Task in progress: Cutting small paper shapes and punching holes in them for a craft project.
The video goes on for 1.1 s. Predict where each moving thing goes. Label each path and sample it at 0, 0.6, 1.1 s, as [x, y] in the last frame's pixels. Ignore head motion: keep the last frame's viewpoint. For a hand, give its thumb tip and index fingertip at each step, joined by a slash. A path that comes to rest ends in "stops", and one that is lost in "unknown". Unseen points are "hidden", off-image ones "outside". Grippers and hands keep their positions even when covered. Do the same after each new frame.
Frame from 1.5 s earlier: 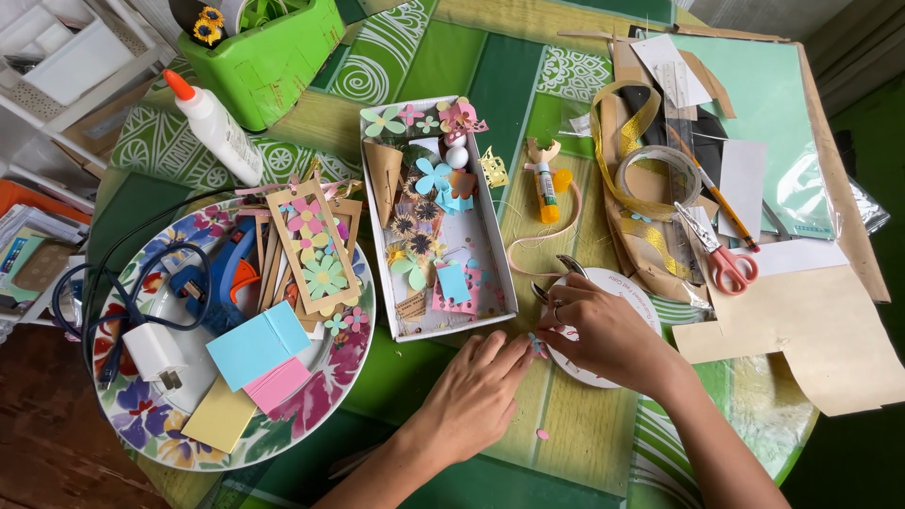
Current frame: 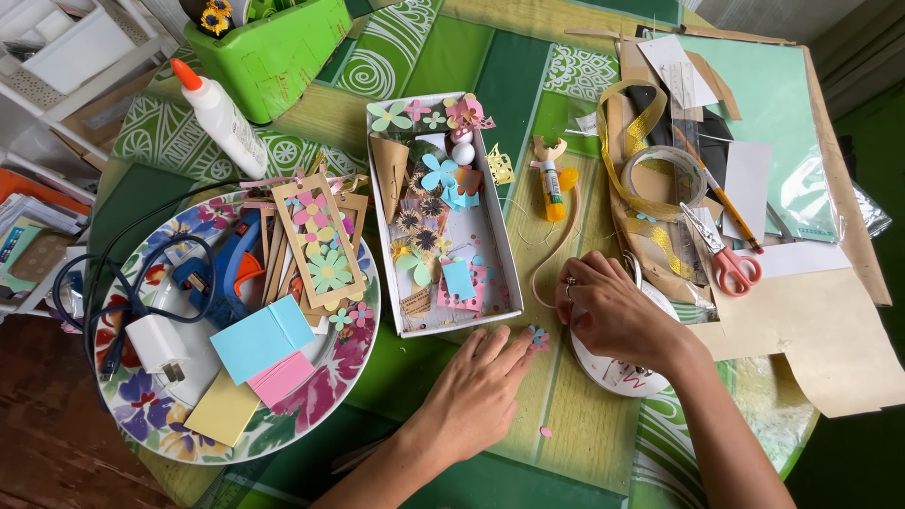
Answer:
left hand: [509, 389]/[532, 345] [507, 382]/[524, 349] [493, 373]/[520, 350]
right hand: [585, 316]/[572, 329] [534, 342]/[520, 328] [532, 370]/[519, 349]

